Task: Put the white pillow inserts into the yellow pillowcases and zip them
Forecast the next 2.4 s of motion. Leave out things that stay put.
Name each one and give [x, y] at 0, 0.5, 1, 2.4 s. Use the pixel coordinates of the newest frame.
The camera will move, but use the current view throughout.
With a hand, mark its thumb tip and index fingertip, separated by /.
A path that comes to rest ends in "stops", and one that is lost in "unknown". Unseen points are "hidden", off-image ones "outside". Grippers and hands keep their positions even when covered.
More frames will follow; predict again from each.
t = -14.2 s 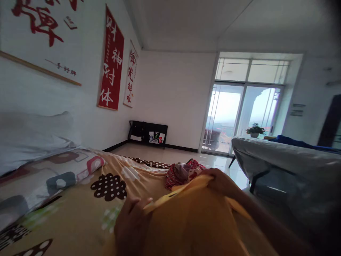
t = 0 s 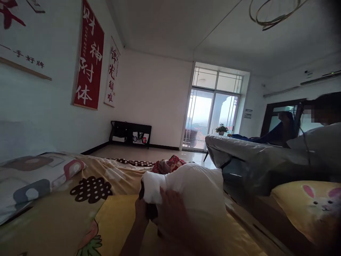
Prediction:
white pillow insert: [189, 206] [193, 206] [193, 207] [208, 202]
left hand: [150, 192]/[149, 195] [161, 192]/[158, 188] [159, 196]/[154, 186] [174, 217]/[171, 199]
right hand: [156, 211]/[161, 188] [168, 214]/[165, 200] [164, 219]/[168, 189] [222, 157]/[223, 162]

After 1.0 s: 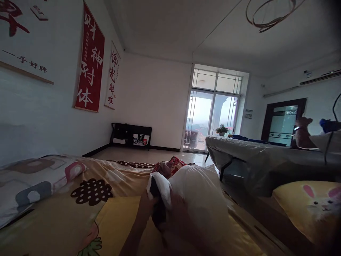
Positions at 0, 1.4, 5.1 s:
yellow bunny pillowcase: [121, 228] [121, 228] [162, 243]
white pillow insert: [192, 208] [205, 202] hidden
left hand: [158, 196]/[153, 187] [172, 217]/[170, 200] outside
right hand: [163, 220]/[167, 190] [220, 157]/[221, 162] unknown

